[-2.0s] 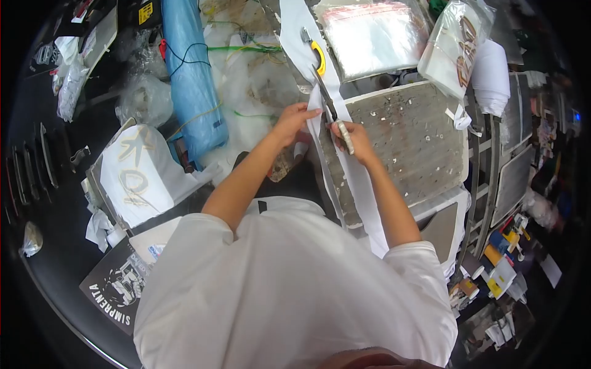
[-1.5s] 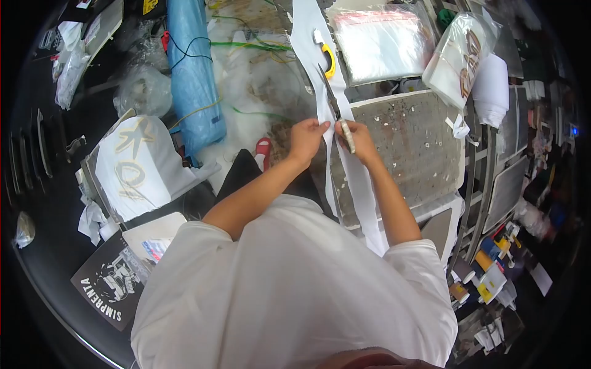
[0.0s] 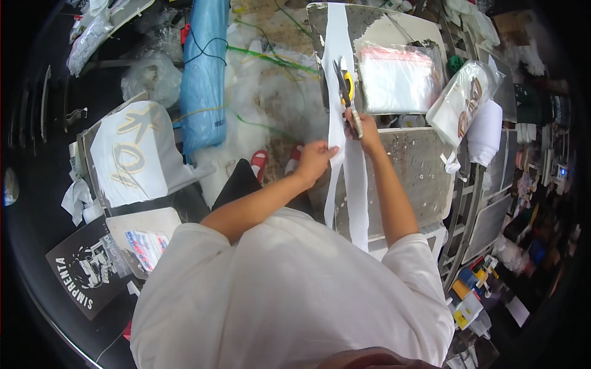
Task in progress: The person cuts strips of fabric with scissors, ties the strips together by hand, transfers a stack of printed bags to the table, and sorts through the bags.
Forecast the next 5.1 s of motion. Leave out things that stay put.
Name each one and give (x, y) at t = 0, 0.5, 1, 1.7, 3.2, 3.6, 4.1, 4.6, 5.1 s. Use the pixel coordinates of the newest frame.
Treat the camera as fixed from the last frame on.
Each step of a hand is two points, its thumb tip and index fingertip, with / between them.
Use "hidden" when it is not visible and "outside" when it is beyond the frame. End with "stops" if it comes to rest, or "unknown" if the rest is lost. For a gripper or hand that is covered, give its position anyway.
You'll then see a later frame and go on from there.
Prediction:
large metal scissors: (348, 100) (346, 83) (344, 68) (339, 59) (370, 210) (377, 232) (373, 224) stops
long narrow white fabric strip: (336, 138) (336, 137) (336, 139) (335, 140) (359, 340) (346, 367) (370, 329) (362, 346) (357, 351)
gray-brown mat: (409, 265) (409, 265) (409, 265) (409, 265) (409, 265) (409, 265) (409, 265) (402, 264) (443, 255)
left hand: (336, 148)/(336, 152) (337, 149)/(336, 152) (338, 151)/(336, 155) (335, 151)/(335, 155) (368, 329)/(374, 323) (370, 363)/(375, 360) (409, 262)/(408, 256) (407, 259)/(409, 248) (466, 270)/(474, 262)
right hand: (347, 107)/(344, 123) (344, 89)/(343, 105) (340, 70)/(341, 89) (335, 54)/(338, 71) (365, 253)/(371, 250) (356, 275)/(360, 266) (356, 350)/(351, 347) outside outside

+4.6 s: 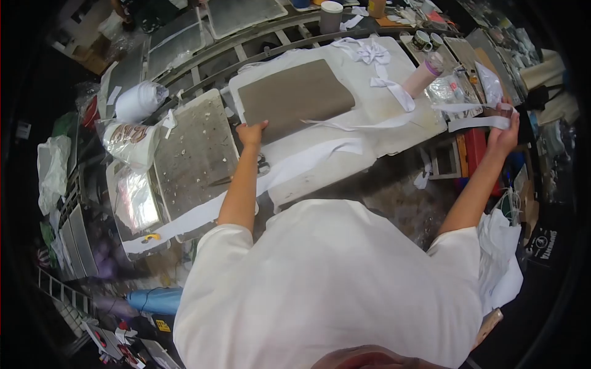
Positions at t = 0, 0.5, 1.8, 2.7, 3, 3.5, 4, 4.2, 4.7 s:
long narrow white fabric strip: (406, 118) (427, 116) (342, 99) (304, 124) (316, 120) (318, 121) (311, 124) (308, 125) (290, 139)
white fabric strip: (373, 54) (373, 54) (373, 54) (374, 49) (392, 16) (415, 14) (397, 54) (391, 67) (387, 115)
gray-brown mat: (295, 99) (222, 91) (194, 175) stops
bunch of white fabric scraps: (367, 53) (367, 53) (367, 53) (366, 50) (383, 30) (404, 22) (371, 70) stops
left hand: (258, 118)/(247, 123) (167, 105)/(162, 98) (188, 120)/(194, 117) (297, 123)/(294, 114) (334, 120)/(329, 111) (334, 117)/(329, 114) unknown
right hand: (516, 112)/(510, 101) (478, 76)/(475, 83) (430, 104)/(429, 102) (379, 59)/(380, 58) outside/(413, 1) outside unknown

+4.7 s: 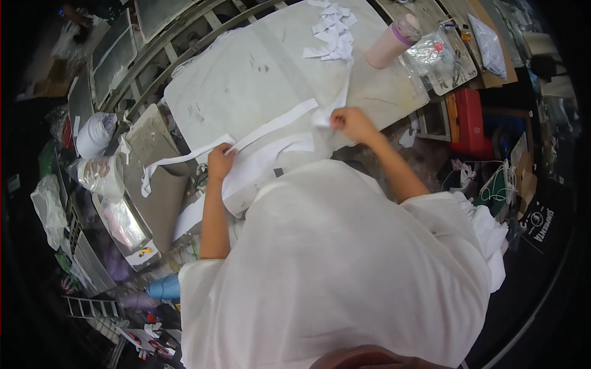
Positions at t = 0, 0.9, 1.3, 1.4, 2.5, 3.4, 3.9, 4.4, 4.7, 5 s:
long narrow white fabric strip: (231, 148) (216, 166) (210, 168) (208, 167) (215, 163) (202, 165) (185, 177) (181, 186) stops
white fabric strip: (336, 109) (327, 117) (278, 121) (270, 136) (293, 110) (319, 115) (316, 133) (310, 131) (313, 136) (316, 134)
left hand: (236, 151)/(232, 149) (279, 132)/(275, 128) (247, 141)/(256, 146) (257, 143)/(267, 150) (193, 131)/(200, 127) (250, 142)/(248, 133) (202, 138)/(201, 132) (199, 136)/(194, 130) (205, 140)/(199, 130) (206, 139)/(196, 127)
right hand: (337, 124)/(336, 121) (332, 95)/(340, 88) (277, 143)/(280, 141) (272, 162)/(275, 159) (396, 96)/(395, 96) (237, 128)/(243, 128) (231, 115)/(224, 119) (213, 130)/(210, 120) (207, 139)/(204, 127) (211, 156)/(206, 137)

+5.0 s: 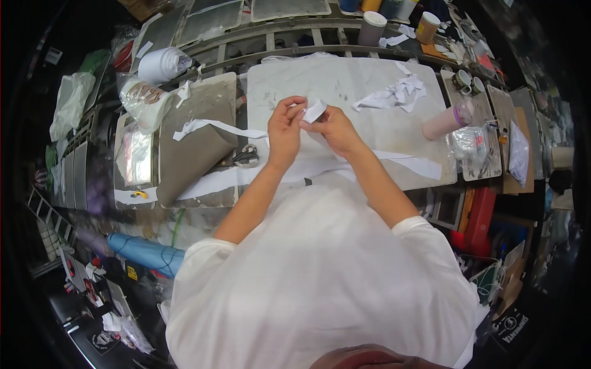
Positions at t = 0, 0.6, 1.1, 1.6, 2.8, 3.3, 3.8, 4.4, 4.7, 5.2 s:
long narrow white fabric strip: (259, 135) (258, 133) (258, 133) (260, 132) (230, 134) (217, 135) (227, 126) (234, 133) (226, 137) (232, 137)
white fabric strip: (380, 157) (379, 154) (371, 123) (373, 124) (383, 120) (374, 131) (381, 140) (376, 144) stops
left hand: (303, 112)/(300, 98) (300, 112)/(299, 106) (290, 115)/(296, 111) (302, 120)/(299, 114) (324, 114)/(339, 108) (302, 128)/(308, 121) (294, 115)/(311, 111) (306, 135)/(313, 131) (309, 133)/(313, 128) (307, 138)/(313, 134)
right hand: (301, 126)/(301, 111) (304, 136)/(300, 113) (305, 137)/(303, 109) (307, 135)/(304, 123) (326, 93)/(312, 93) (310, 112)/(303, 115) (323, 111)/(319, 111) (315, 127)/(315, 125) (316, 127)/(318, 127) (310, 130)/(315, 132)

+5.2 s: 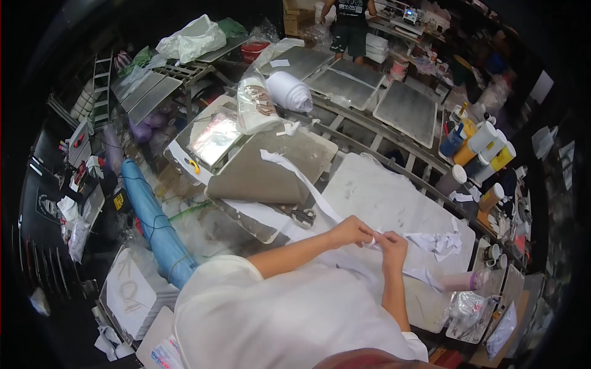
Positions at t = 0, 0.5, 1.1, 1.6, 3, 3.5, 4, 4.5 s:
long narrow white fabric strip: (320, 200) (318, 201) (355, 188) (369, 209) (365, 184) (353, 191) (344, 188) (352, 206)
white fabric strip: (411, 272) (405, 274) (410, 271) (405, 272) (410, 258) (414, 258) (420, 263) (400, 251)
left hand: (371, 239)/(375, 239) (373, 225)/(377, 223) (372, 218)/(374, 218) (378, 195)/(378, 198) (355, 166)/(355, 177) (344, 152)/(348, 161) (337, 149)/(342, 156) (401, 240)/(396, 235)
right hand: (376, 235)/(378, 239) (377, 229)/(375, 227) (380, 234)/(377, 234) (376, 239)/(369, 245) (434, 240)/(425, 243) (455, 243)/(449, 248) (463, 248)/(458, 252) (441, 229)/(433, 231)

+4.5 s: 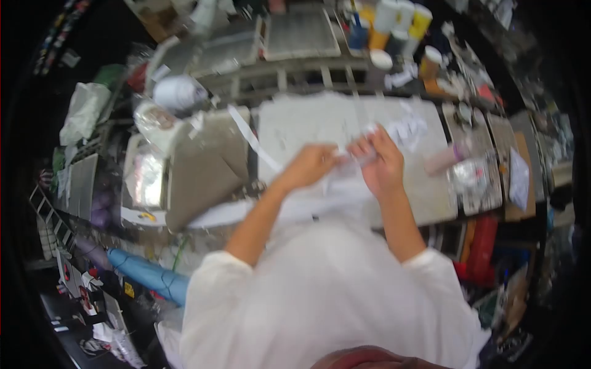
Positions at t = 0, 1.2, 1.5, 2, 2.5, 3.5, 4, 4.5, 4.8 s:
long narrow white fabric strip: (272, 163) (293, 187) (310, 187) (305, 193) (302, 189) (310, 151) (265, 184) (344, 179) (330, 184)
white fabric strip: (346, 180) (345, 205) (349, 198) (343, 206) (342, 203) (362, 188) (423, 192) (500, 202) (489, 184)
left hand: (344, 164)/(338, 161) (322, 247)/(318, 250) (316, 214)/(312, 235) (312, 236)/(301, 253) (314, 237)/(304, 255) (315, 152)/(323, 166) (252, 186)/(252, 187) (148, 167)/(153, 162) (163, 174)/(167, 173)
right hand: (379, 130)/(370, 137) (379, 203)/(381, 217) (381, 191)/(378, 205) (376, 210)/(371, 226) (379, 209)/(377, 224) (392, 149)/(380, 139) (441, 193)/(437, 190) (511, 202)/(509, 194) (512, 182)/(509, 175)

